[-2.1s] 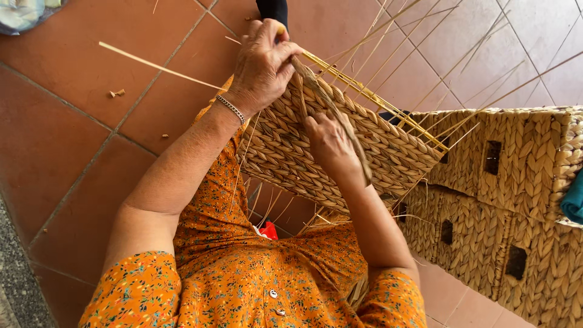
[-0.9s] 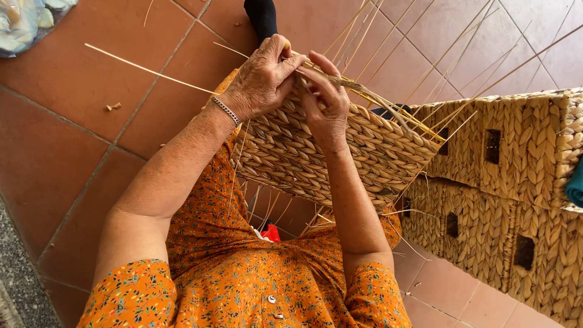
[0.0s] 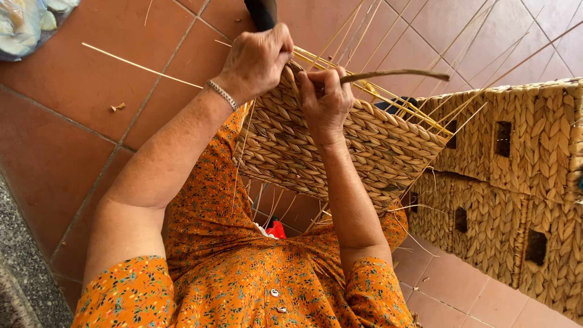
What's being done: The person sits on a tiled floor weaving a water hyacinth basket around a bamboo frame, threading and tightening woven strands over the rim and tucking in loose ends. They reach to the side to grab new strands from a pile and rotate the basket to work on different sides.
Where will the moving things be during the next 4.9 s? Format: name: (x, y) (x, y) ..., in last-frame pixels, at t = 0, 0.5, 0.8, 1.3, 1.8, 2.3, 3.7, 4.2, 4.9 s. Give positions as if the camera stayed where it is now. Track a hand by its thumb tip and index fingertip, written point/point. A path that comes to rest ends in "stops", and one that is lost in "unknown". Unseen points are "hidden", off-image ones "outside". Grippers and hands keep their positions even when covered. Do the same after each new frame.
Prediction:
unfinished woven basket with yellow frame: (335, 139) (334, 140) (335, 140) (332, 138) (331, 138) (333, 136) hidden hidden (282, 131)
short dried water hyacinth strand: (378, 74) (313, 78) (311, 78) (301, 26) (321, 68) (310, 79) hidden hidden hidden
left hand: (289, 50)/(283, 47) (295, 51)/(302, 47) (289, 63)/(307, 51) (301, 53)/(297, 44) (310, 74)/(312, 66) (301, 66)/(297, 64) unknown
right hand: (301, 74)/(312, 81) (302, 110)/(330, 71) (301, 110)/(319, 81) (326, 73)/(342, 43) (325, 69)/(327, 64) (316, 80)/(334, 89) (381, 302)/(382, 299) (376, 302)/(383, 293) (393, 285)/(398, 284)

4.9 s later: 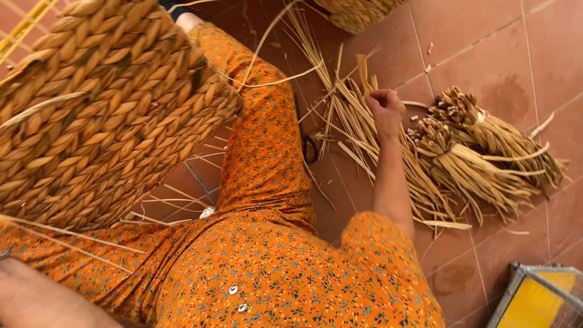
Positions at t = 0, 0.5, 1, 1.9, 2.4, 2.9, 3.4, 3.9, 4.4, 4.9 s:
unfinished woven basket with yellow frame: (105, 114) (45, 101) (45, 101) (57, 83) (62, 84) (36, 88) (41, 84) (59, 81) (70, 79) (76, 79)
long bent water hyacinth strand: (372, 91) (145, 121) (43, 46) (59, 62) outside (37, 83) (4, 41) outside (75, 50) (7, 81)
left hand: (21, 181)/outside (122, 165)/(78, 139) outside outside outside outside outside outside outside outside
right hand: (364, 88)/(368, 81) (180, 103)/(158, 96) outside outside outside outside outside outside outside/(7, 67) (37, 85)/(27, 70)

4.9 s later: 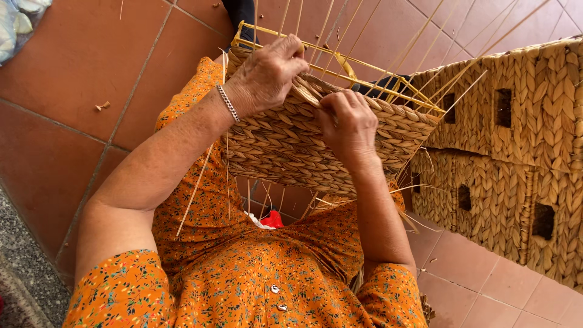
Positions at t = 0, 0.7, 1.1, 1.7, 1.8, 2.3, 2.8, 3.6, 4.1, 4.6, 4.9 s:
long bent water hyacinth strand: (310, 93) (381, 98) (355, 101) (449, 147) (436, 154) (420, 167) (404, 172) (407, 192) (396, 162) (396, 164) (398, 158)
left hand: (292, 70)/(301, 67) (297, 57)/(294, 50) (306, 63)/(304, 55) (308, 77)/(306, 73) (306, 83)/(303, 78) (303, 70)/(297, 62) (309, 67)/(306, 43) (315, 80)/(317, 71) (318, 73)/(316, 67) (319, 87)/(318, 80) (317, 82)/(313, 79)
right hand: (315, 109)/(327, 105) (320, 53)/(334, 31) (325, 81)/(318, 76) (366, 79)/(376, 67) (333, 78)/(338, 72) (313, 81)/(331, 91) (316, 110)/(334, 103) (342, 90)/(352, 57) (328, 86)/(329, 78) (331, 85)/(349, 79) (334, 90)/(348, 96)

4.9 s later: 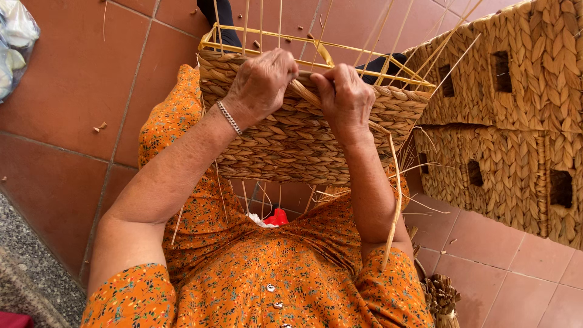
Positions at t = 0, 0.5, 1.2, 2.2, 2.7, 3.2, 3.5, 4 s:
long bent water hyacinth strand: (390, 137) (387, 148) (460, 10) (449, 68) (410, 151) (396, 141) (394, 138) (387, 148)
left hand: (295, 70)/(290, 67) (303, 62)/(309, 59) (304, 60)/(299, 51) (313, 78)/(306, 79) (312, 59)/(311, 43) (297, 63)/(298, 45) (321, 86)/(326, 71) (330, 71)/(329, 57)
right hand: (314, 75)/(329, 80) (323, 101)/(334, 99) (321, 68)/(335, 41) (325, 69)/(346, 75) (342, 94)/(347, 93) (335, 100)/(343, 85) (337, 90)/(345, 76) (324, 99)/(327, 86)

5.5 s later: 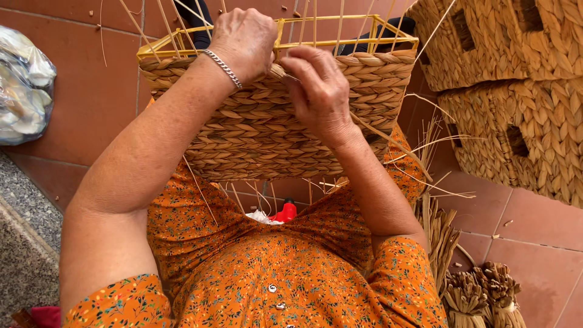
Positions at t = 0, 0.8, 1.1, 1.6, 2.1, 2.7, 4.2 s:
long bent water hyacinth strand: (373, 130) (340, 104) (340, 103) (350, 101) (339, 93) (306, 70) hidden
left hand: (262, 49)/(257, 39) (274, 49)/(289, 14) (271, 52)/(280, 31) (269, 55)/(281, 49) (283, 49)/(296, 50) (296, 47)/(307, 49) (265, 64)/(270, 44)
right hand: (285, 73)/(284, 57) (288, 48)/(290, 47) (299, 53)/(295, 47) (314, 46)/(310, 35) (307, 48)/(317, 45) (320, 49)/(322, 44) (298, 39)/(294, 39)

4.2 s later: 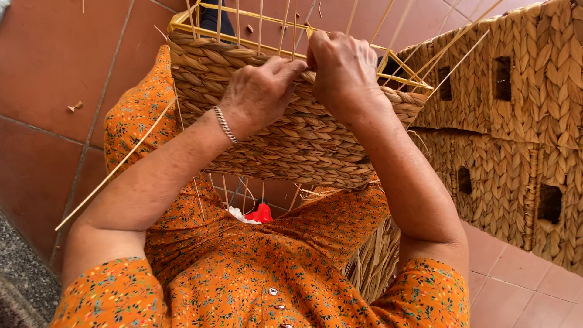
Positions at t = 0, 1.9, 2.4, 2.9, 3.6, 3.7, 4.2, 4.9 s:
unfinished woven basket with yellow frame: (291, 105) hidden hidden (281, 126) (293, 115) (293, 114) (293, 111) (292, 109)
long bent water hyacinth strand: hidden hidden hidden (283, 153) (299, 171) (302, 173) (333, 151) (404, 45)
wide dried water hyacinth strand: hidden hidden (393, 275) (394, 254) (404, 150) (394, 136) (400, 135) (401, 143)
right hand: (324, 60)/(320, 59) (376, 265)/(378, 263) (392, 269)/(407, 265) (397, 249)/(398, 245) (351, 100)/(359, 99) (334, 88)/(343, 88) (339, 84)/(346, 86) (354, 67)/(361, 68)

